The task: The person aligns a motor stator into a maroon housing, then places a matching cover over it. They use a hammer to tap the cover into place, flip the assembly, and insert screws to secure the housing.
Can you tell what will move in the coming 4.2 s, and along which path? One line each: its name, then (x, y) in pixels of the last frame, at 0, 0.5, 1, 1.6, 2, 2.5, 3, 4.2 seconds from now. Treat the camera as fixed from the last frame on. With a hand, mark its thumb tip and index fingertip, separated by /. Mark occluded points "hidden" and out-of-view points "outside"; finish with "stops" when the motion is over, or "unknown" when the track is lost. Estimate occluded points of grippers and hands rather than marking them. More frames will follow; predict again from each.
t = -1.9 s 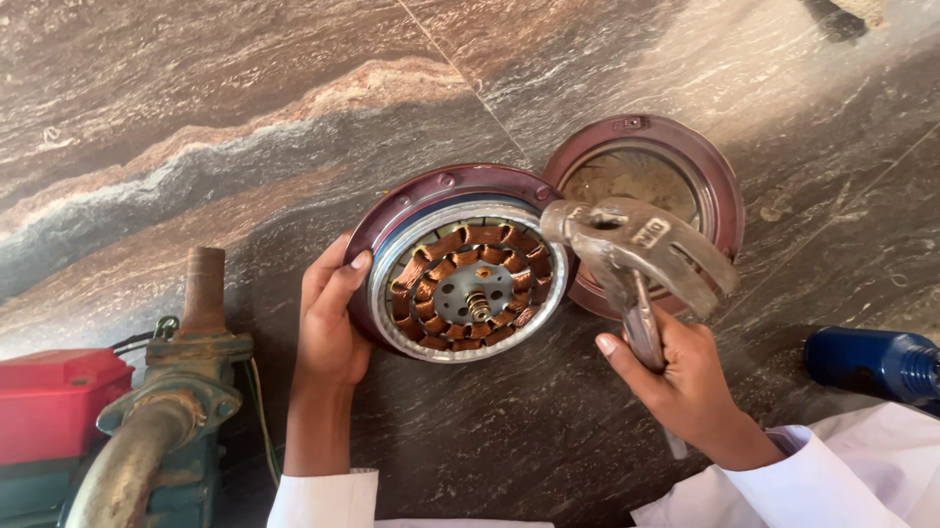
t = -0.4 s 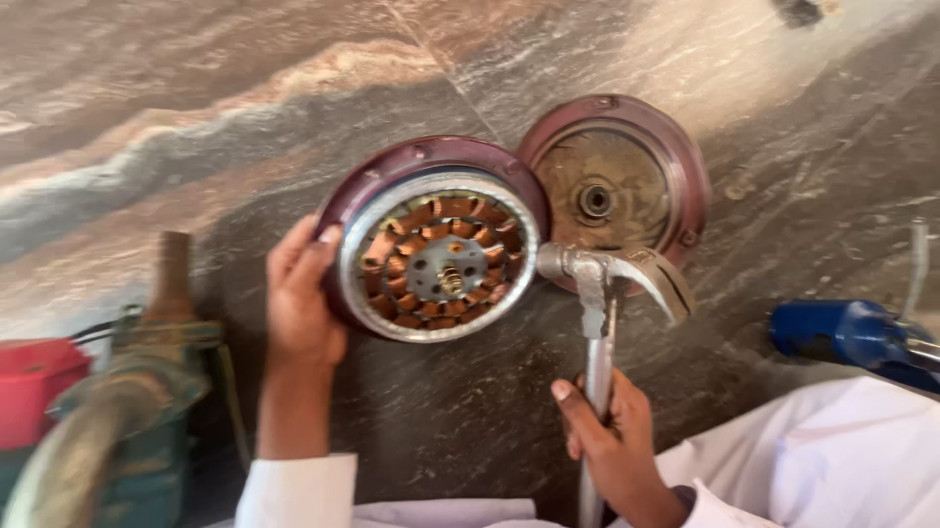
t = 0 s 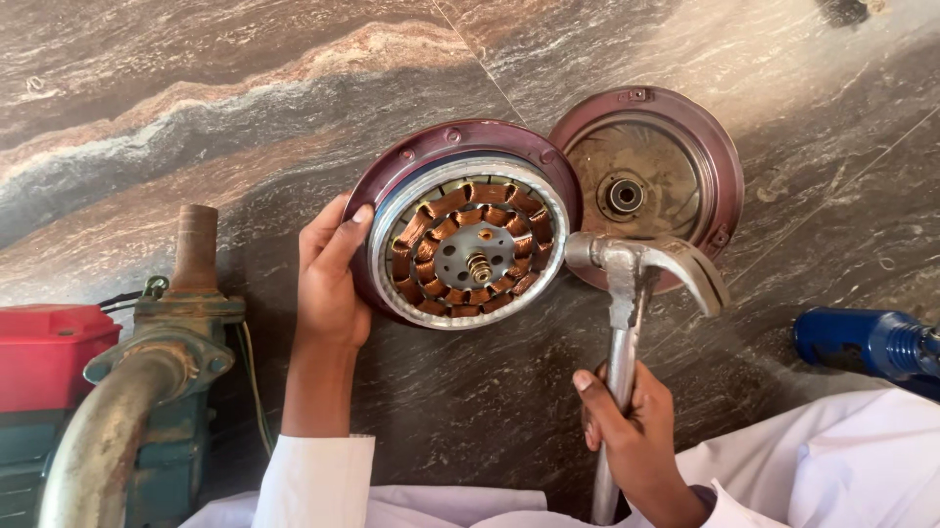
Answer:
claw hammer with steel handle: (624, 326) (609, 347) (739, 340) (797, 303) (782, 288) (748, 268) stops
maroon motor housing with copper stator: (464, 226) (472, 228) (473, 225) (468, 228) (466, 226) (464, 237) (466, 241) (473, 243)
round maroon motor cover: (640, 189) (640, 189) (640, 189) (640, 189) (640, 189) (649, 183) (732, 209) (692, 258)
left hand: (365, 211)/(383, 192) (372, 219)/(390, 193) (369, 230)/(388, 203) (365, 241)/(381, 206) (364, 239)/(378, 204) (375, 286)/(372, 253) (376, 296)/(373, 259) (395, 317)/(361, 271)
right hand: (585, 377)/(596, 394) (584, 379)/(598, 400) (702, 308)/(708, 326) (771, 262)/(776, 285) (737, 281)/(736, 285) (689, 227)/(717, 213) (809, 256)/(848, 250) (772, 296)/(820, 309)

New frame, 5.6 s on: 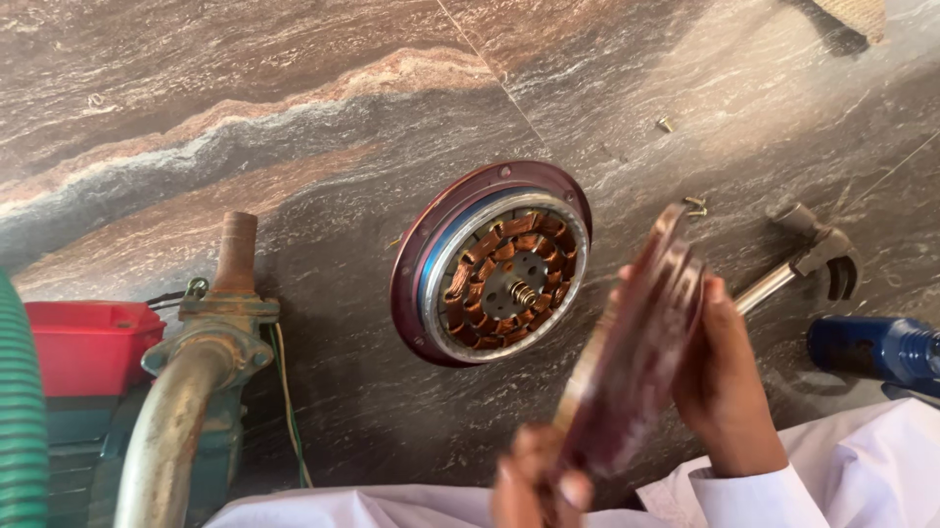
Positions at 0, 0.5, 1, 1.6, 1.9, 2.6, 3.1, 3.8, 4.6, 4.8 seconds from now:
maroon motor housing with copper stator: (492, 264) (492, 264) (492, 264) (492, 264) (513, 199) (505, 251) (513, 277) (529, 257) (512, 235) (512, 231)
round maroon motor cover: (632, 349) (615, 361) (705, 416) (778, 427) (777, 424) (686, 385) (734, 399) (617, 320) (562, 311) (554, 312)
left hand: (521, 452)/(573, 446) (552, 428)/(482, 385) (624, 506)/(603, 521) (478, 256)/(386, 207) (478, 224)/(431, 172) (479, 307)/(432, 268) (503, 291)/(425, 222) (538, 283)/(489, 212) (517, 266)/(515, 243) (518, 263)/(521, 227)
right hand: (725, 282)/(659, 254) (760, 323)/(710, 282) (905, 299)/(807, 348) (872, 274)/(816, 340) (858, 249)/(822, 328) (657, 281)/(621, 312) (637, 302)/(599, 322) (661, 289)/(618, 289) (648, 296)/(610, 303) (640, 296)/(599, 299)

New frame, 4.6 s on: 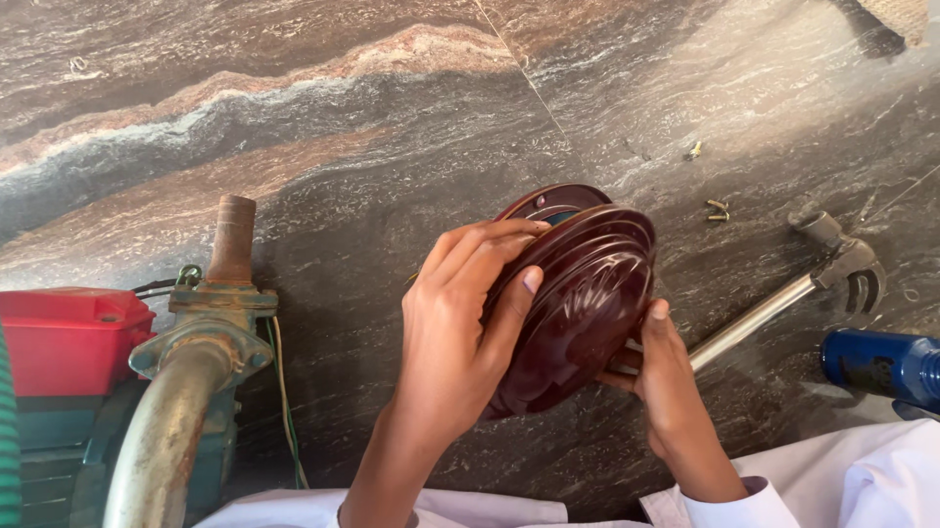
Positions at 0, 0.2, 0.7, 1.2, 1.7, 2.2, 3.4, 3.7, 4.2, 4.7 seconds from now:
maroon motor housing with copper stator: (529, 235) (528, 229) (527, 237) (520, 245) (515, 248) (518, 253) (514, 252) (514, 253) (515, 258) (514, 261)
round maroon motor cover: (570, 311) (562, 312) (560, 307) (557, 302) (557, 304) (556, 299) stops
left hand: (535, 269)/(532, 244) (535, 266)/(539, 227) (504, 256)/(508, 231) (507, 284)/(521, 230) (514, 280)/(520, 227) (509, 268)/(520, 219) (487, 266)/(519, 248) (493, 276)/(514, 234) (515, 285)/(527, 243) (504, 277)/(499, 209)
right hand: (660, 298)/(617, 302) (653, 299)/(606, 297) (657, 296)/(618, 285) (647, 294)/(608, 296) (636, 300)/(644, 252) (624, 302)/(641, 252) (552, 368)/(656, 240) (555, 368)/(651, 241) (546, 369)/(658, 248) (536, 372)/(653, 256)

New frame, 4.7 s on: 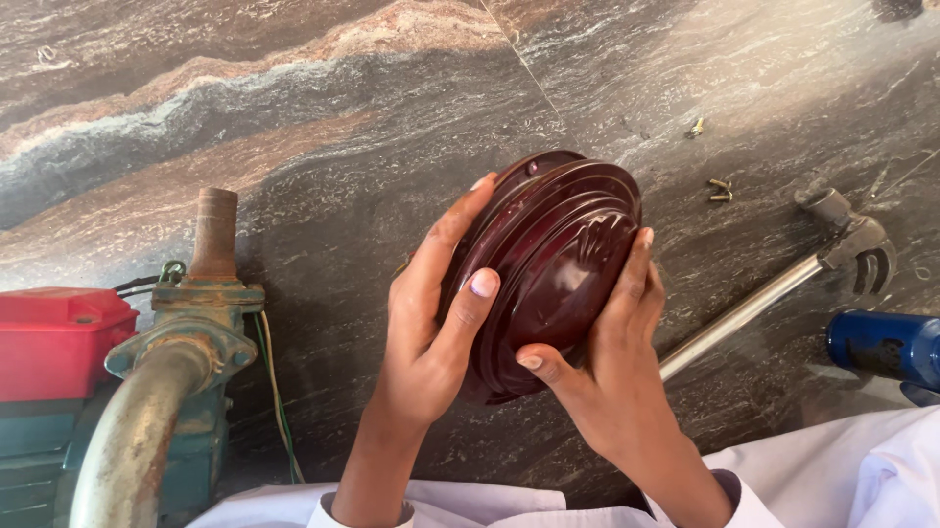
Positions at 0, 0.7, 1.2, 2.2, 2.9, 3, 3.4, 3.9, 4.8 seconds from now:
round maroon motor cover: (549, 279) (545, 270) (541, 270) (537, 270) (539, 268) (535, 270) stops
left hand: (491, 258)/(488, 185) (457, 246)/(472, 179) (536, 295)/(474, 183) (554, 308)/(470, 184) (558, 291)/(442, 214) (549, 297)/(444, 242) (484, 293)/(439, 264) (469, 287)/(432, 270) (433, 278)/(431, 314)
right hand: (528, 359)/(652, 237) (553, 339)/(651, 217) (544, 345)/(653, 222) (560, 331)/(624, 217) (663, 190)/(590, 195) (663, 194)/(592, 191) (649, 192)/(583, 208) (644, 189)/(578, 214) (645, 196)/(594, 220)

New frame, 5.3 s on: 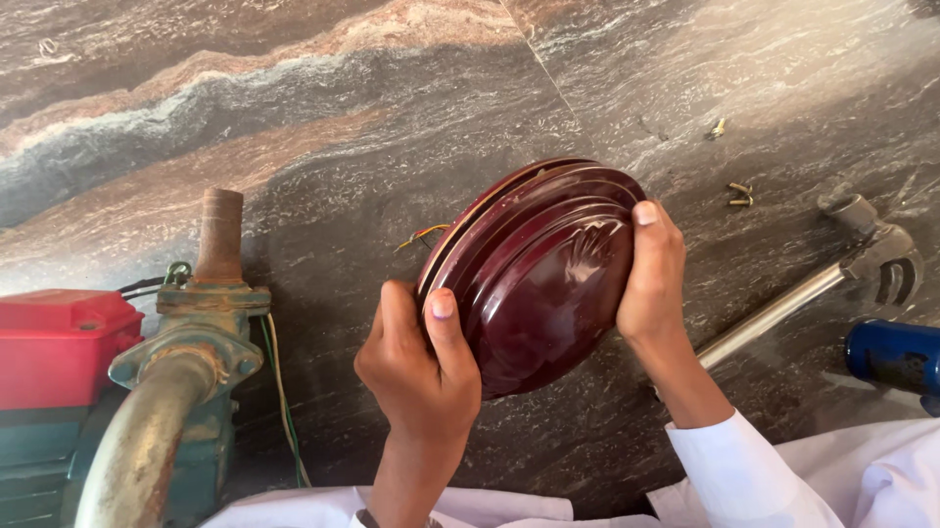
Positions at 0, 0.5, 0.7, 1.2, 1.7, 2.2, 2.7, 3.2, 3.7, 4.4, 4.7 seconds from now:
maroon motor housing with copper stator: (514, 260) (516, 262) (517, 264) (518, 265) (575, 290) (618, 361) (584, 363) (575, 345) (571, 333) (566, 322) (564, 320)
round maroon motor cover: (539, 280) (536, 283) (538, 283) (536, 285) (595, 318) (628, 392) hidden hidden hidden hidden hidden
left hand: (438, 290)/(433, 325) (433, 284)/(429, 335) (438, 286)/(428, 333) (436, 286)/(421, 331) (536, 376)/(465, 373) (606, 443)/(554, 466) (545, 429)/(516, 461) (533, 419)/(508, 442) (524, 394)/(494, 378) (470, 293)/(463, 323) (470, 281)/(461, 329)
right hand: (652, 202)/(607, 223) (650, 206)/(613, 234) (654, 208)/(605, 225) (655, 219)/(605, 225) (727, 231)/(665, 233) (702, 212)/(687, 260) (627, 258)/(609, 239) (641, 240)/(648, 286) (657, 243)/(651, 289) (664, 247)/(654, 284) (665, 249)/(654, 283)

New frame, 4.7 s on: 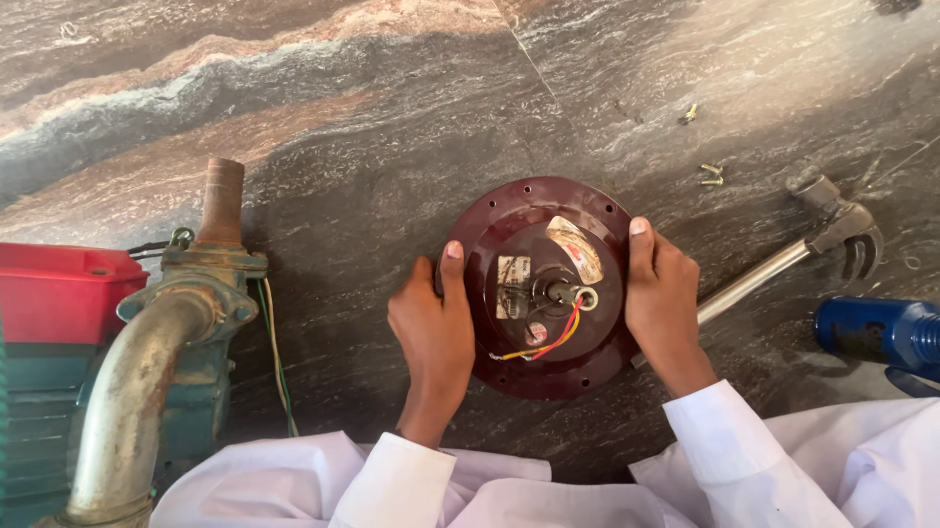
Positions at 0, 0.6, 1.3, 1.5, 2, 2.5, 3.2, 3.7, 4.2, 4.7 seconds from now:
maroon motor housing with copper stator: (545, 287) (536, 251) (532, 231) (530, 231) (532, 229) stops
left hand: (455, 247)/(447, 295) (444, 205)/(440, 262) (441, 178)/(438, 244) (439, 179)/(438, 241) (438, 178)/(439, 243) (436, 175)/(438, 236) (440, 174)/(437, 234) (439, 173)/(438, 234) (440, 166)/(436, 228) (446, 166)/(437, 231)
right hand: (641, 220)/(633, 257) (633, 183)/(625, 222) (628, 170)/(618, 199) (627, 167)/(620, 198) (627, 167)/(616, 199) (626, 165)/(616, 197) (627, 167)/(616, 194) stops

